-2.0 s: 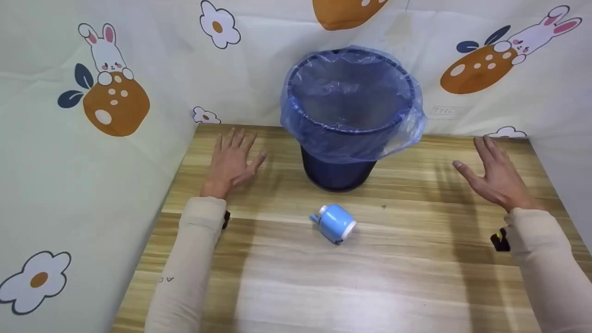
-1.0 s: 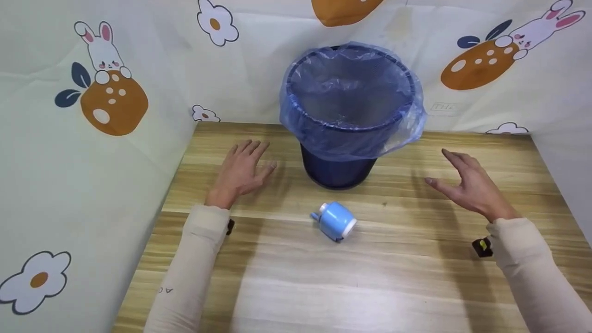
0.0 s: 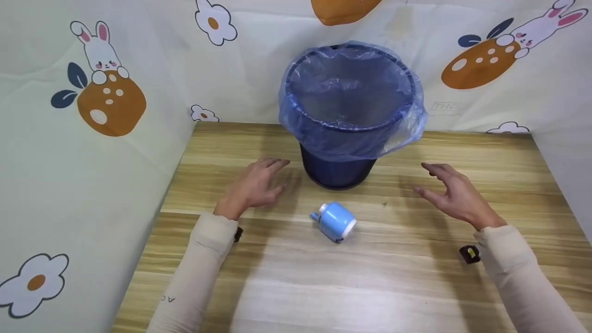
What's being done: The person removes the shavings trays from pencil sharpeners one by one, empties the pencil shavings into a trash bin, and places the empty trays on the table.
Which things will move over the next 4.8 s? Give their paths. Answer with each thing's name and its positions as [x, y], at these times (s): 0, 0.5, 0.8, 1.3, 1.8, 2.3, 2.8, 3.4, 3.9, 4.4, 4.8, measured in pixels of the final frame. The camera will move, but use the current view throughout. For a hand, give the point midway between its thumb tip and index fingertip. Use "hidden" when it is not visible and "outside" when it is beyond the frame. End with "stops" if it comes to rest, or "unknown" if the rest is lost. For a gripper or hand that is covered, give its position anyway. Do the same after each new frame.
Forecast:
blue and white pencil sharpener: [336, 222] [336, 222] [336, 222] [336, 222] [336, 222] [336, 222] [337, 223] [338, 222] [338, 221] [336, 217] [333, 209]
left hand: [283, 176] [295, 190] [302, 195] [316, 207] [326, 216] [336, 224] [341, 227] [343, 227] [342, 224] [341, 221] [338, 214]
right hand: [415, 179] [408, 184] [406, 189] [401, 195] [397, 199] [392, 201] [387, 204] [388, 206] [386, 208] [382, 208] [375, 209]

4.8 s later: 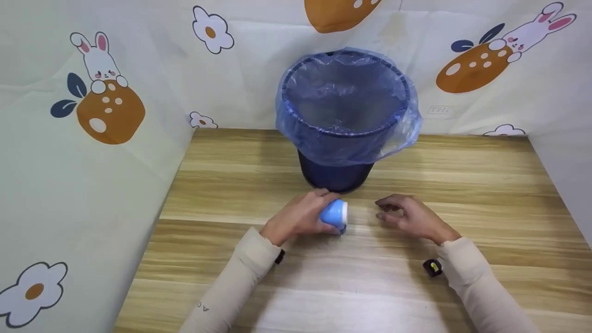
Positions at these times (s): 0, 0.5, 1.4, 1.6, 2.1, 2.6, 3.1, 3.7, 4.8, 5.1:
right hand: [373, 213] [363, 215] [344, 219] [341, 220] [339, 222] [340, 220] [340, 219] [341, 220] [347, 218] [350, 218]

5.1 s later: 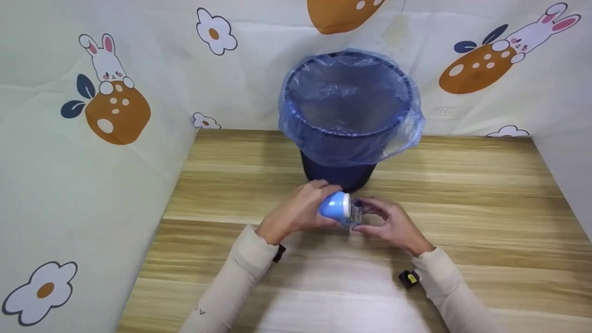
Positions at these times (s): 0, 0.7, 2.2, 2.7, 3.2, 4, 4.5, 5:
clear plastic shavings tray: [353, 214] [356, 212] [383, 199] [390, 198] [403, 192] stops
left hand: [335, 211] [333, 210] [325, 212] [325, 212] [328, 212] [325, 198] [316, 176] [305, 146]
right hand: [352, 218] [357, 218] [387, 206] [395, 204] [408, 200] stops

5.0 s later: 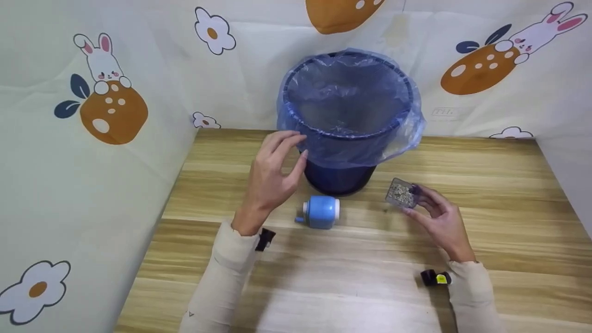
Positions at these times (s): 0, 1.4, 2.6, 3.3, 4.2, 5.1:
clear plastic shavings tray: [402, 194] [403, 194] [416, 188] [429, 156] [412, 127] [384, 105]
left hand: [303, 148] [314, 136] stops
right hand: [408, 202] [409, 201] [422, 194] [436, 164] [419, 134] [389, 111]

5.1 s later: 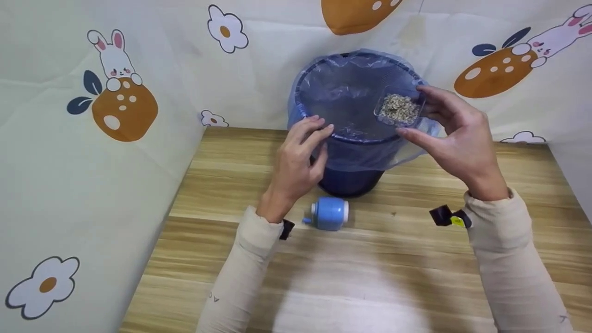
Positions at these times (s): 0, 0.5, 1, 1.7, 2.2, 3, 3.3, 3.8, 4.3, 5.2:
clear plastic shavings tray: [400, 107] [389, 103] [379, 100] [372, 101] [372, 101] [371, 100] stops
right hand: [405, 114] [396, 112] [383, 106] [373, 105] stops

